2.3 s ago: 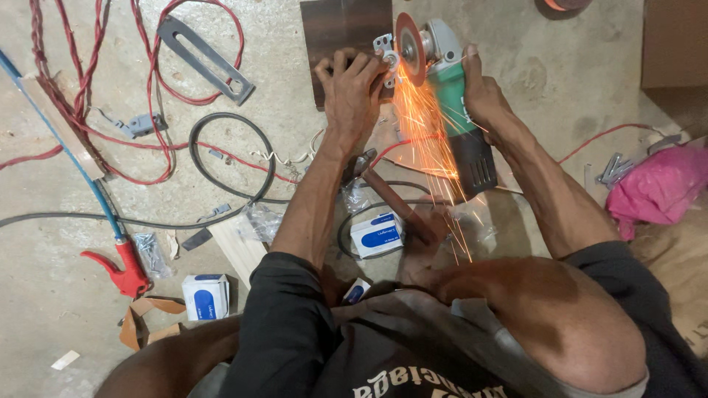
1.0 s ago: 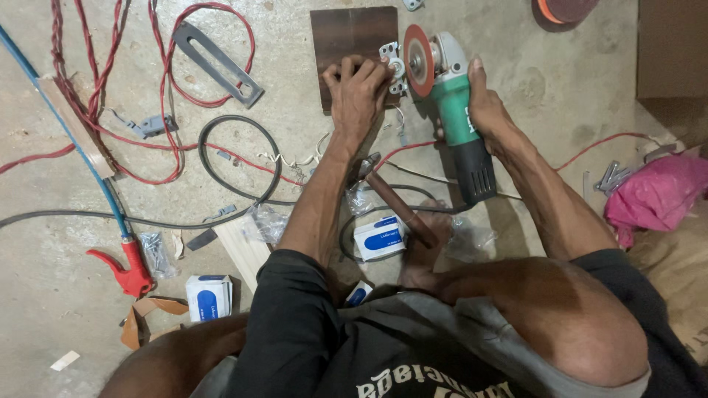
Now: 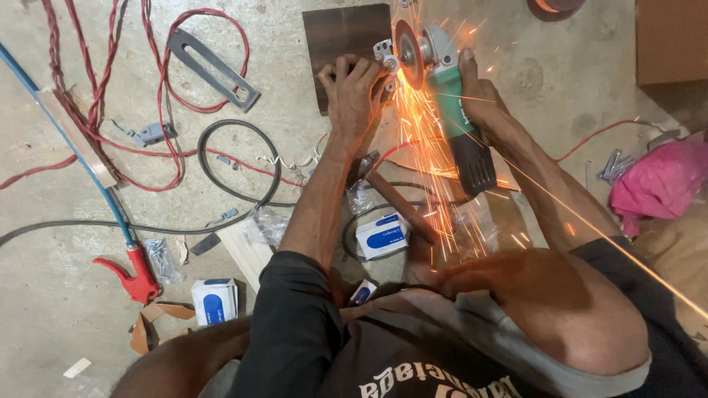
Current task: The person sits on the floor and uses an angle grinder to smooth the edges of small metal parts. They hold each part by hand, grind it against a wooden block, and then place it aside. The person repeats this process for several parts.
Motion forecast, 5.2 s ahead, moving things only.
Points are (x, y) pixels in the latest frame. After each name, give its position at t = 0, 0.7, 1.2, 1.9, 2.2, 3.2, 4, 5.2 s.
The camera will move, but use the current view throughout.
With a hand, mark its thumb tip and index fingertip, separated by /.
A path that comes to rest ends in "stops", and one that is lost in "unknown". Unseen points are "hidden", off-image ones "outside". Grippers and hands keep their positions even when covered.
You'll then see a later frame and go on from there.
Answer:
green angle grinder with orange disc: (454, 104) (454, 108) (452, 110) (450, 102) (449, 106) (448, 104) (447, 112) (454, 119)
right hand: (469, 51)/(446, 97) (468, 54)/(446, 96) (471, 57)/(450, 104) (465, 49)/(445, 101) (464, 54)/(446, 104) (463, 53)/(445, 99) (463, 60)/(446, 104) (474, 69)/(442, 118)

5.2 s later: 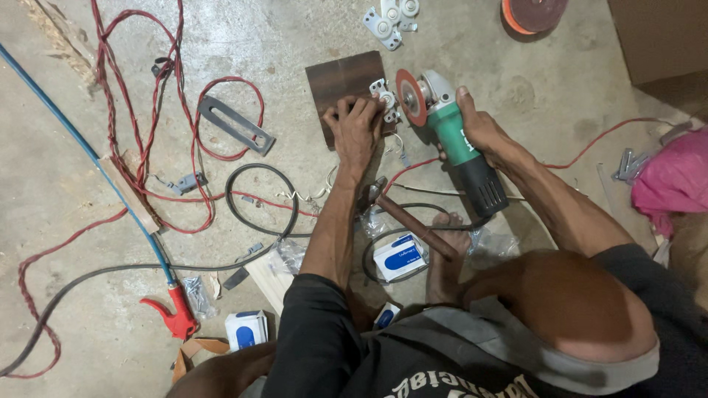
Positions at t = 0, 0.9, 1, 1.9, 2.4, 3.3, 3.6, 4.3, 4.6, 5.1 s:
green angle grinder with orange disc: (452, 135) (448, 133) (448, 135) (443, 128) (442, 127) (450, 129) (480, 126) (537, 133) (535, 130) (537, 137)
small metal bracket with white roller: (385, 101) (384, 99) (384, 100) (383, 101) (384, 101) (387, 100) (386, 99) (432, 90) stops
left hand: (384, 116)/(380, 103) (384, 112)/(379, 102) (384, 112)/(380, 102) (384, 115)/(379, 106) (384, 116)/(379, 101) (385, 114)/(381, 103) (382, 114)/(379, 102) (515, 233)/(523, 210) (522, 229)/(528, 205) (557, 212)/(523, 173)
right hand: (464, 87)/(442, 135) (457, 88)/(444, 128) (458, 89)/(446, 130) (450, 82)/(440, 125) (449, 81)/(440, 125) (464, 77)/(442, 126) (508, 79)/(467, 118) (602, 95)/(532, 112) (594, 97)/(531, 116) (584, 111)/(528, 125)

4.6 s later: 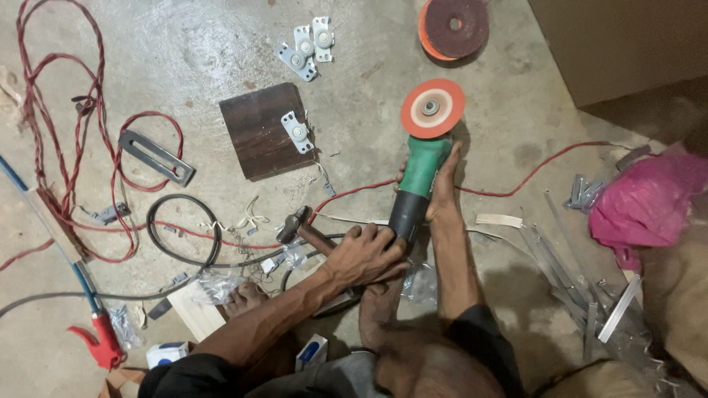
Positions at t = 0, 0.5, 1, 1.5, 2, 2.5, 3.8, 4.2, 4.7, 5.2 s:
green angle grinder with orange disc: (420, 169) (423, 175) (433, 180) (425, 173) (425, 173) (425, 173) (425, 173) (425, 173) (428, 180) (434, 182)
small metal bracket with white roller: (298, 132) (298, 132) (298, 132) (298, 132) (298, 136) (290, 140) (298, 139) (297, 130) (257, 127) (257, 127)
left hand: (392, 268)/(397, 245) (417, 255)/(391, 214) (359, 204)/(358, 196) (290, 131)/(282, 121) (300, 143)/(296, 126) (293, 148)/(279, 129) (302, 153)/(283, 119) (301, 148)/(282, 119) (404, 235)/(383, 203) (414, 244)/(406, 208)
right hand: (464, 144)/(411, 157) (461, 155)/(410, 165) (409, 224)/(416, 214) (316, 268)/(315, 242) (311, 264)/(306, 227) (317, 246)/(322, 220) (330, 132)/(322, 128) (354, 156)/(365, 130) (465, 284)/(466, 291) (476, 202)/(424, 190)

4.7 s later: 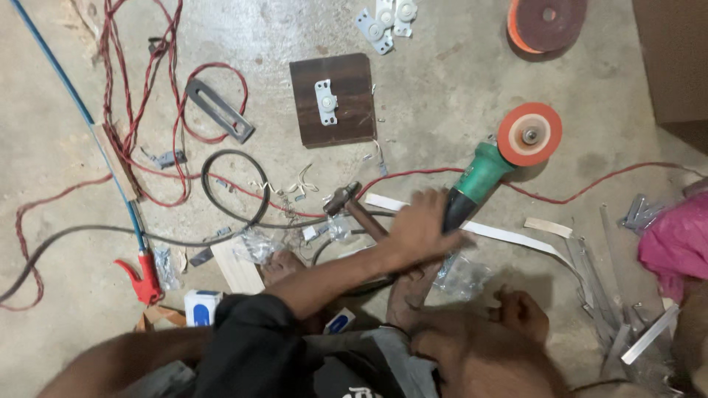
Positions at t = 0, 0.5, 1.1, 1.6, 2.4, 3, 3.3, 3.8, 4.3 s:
green angle grinder with orange disc: (482, 176) (488, 179) (513, 153) (522, 156) (510, 172) (487, 178) (474, 174) stops
small metal bracket with white roller: (326, 102) (326, 102) (326, 102) (326, 102) (325, 92) (379, 95) (408, 95) (416, 103) (415, 105)
left hand: (456, 230)/(436, 195) (469, 241)/(460, 203) (460, 239)/(441, 212) (443, 233)/(439, 200) (329, 101)/(320, 81) (374, 99)/(371, 86) (405, 96)/(402, 86) (416, 100)/(417, 92) (418, 99)/(417, 93)
right hand: (503, 285)/(502, 291) (541, 206)/(482, 186) (576, 158)/(510, 138) (576, 161)/(515, 143) (582, 154)/(504, 149) (540, 142)/(481, 151) (508, 133)/(461, 150) (498, 132)/(456, 153) (496, 135)/(455, 152)

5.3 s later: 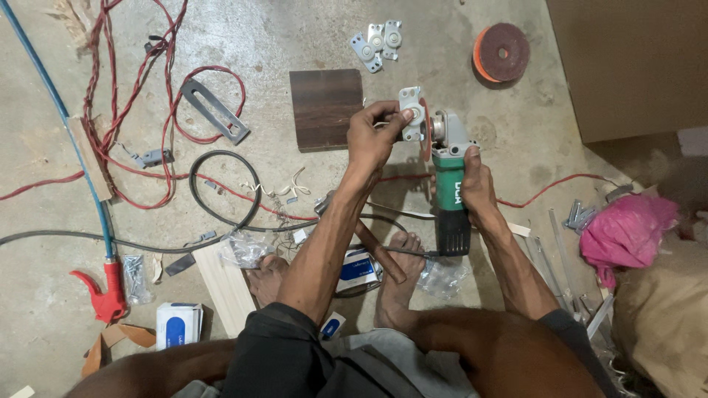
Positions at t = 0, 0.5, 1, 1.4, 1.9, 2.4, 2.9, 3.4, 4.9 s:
green angle grinder with orange disc: (450, 182) (451, 183) (456, 182) (496, 202) (501, 204) (499, 203) (484, 198) (478, 198) (458, 188)
small metal bracket with white roller: (413, 114) (412, 112) (397, 116) (363, 99) (335, 128) (338, 131) (342, 122) (332, 117) (394, 140)
left hand: (409, 113)/(404, 107) (407, 112)/(404, 106) (389, 115)/(392, 107) (358, 110)/(353, 96) (324, 145)/(331, 129) (330, 137)/(320, 132) (337, 121)/(318, 118) (332, 118)/(320, 105) (397, 128)/(390, 134)
right hand: (476, 146)/(440, 166) (475, 147)/(441, 166) (486, 145)/(449, 162) (541, 173)/(487, 176) (544, 177)/(489, 180) (537, 175)/(492, 183) (512, 167)/(480, 185) (502, 169)/(480, 188) (453, 176)/(466, 178)

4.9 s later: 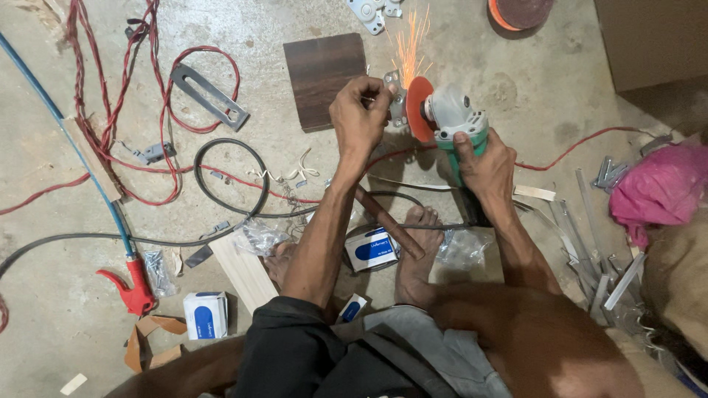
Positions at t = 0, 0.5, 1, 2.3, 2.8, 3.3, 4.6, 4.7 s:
green angle grinder with orange disc: (462, 146) (464, 146) (464, 155) (503, 165) (496, 157) (500, 152) (480, 134) (480, 134)
small metal bracket with white roller: (394, 98) (386, 98) (351, 94) (355, 22) (355, 22) (355, 22) hidden hidden
left hand: (389, 84)/(383, 91) (379, 88)/(379, 91) (335, 89)/(336, 90) (366, 61)/(361, 51) (458, 248)/(455, 213) (462, 243)/(455, 193) (364, 120)/(362, 111) (360, 129)/(354, 124)
right hand: (456, 133)/(472, 134) (456, 133)/(474, 137) (469, 131)/(476, 137) (558, 138)/(493, 141) (549, 136)/(485, 139) (546, 134)/(485, 138) (467, 187)/(485, 171) (441, 204)/(447, 188)

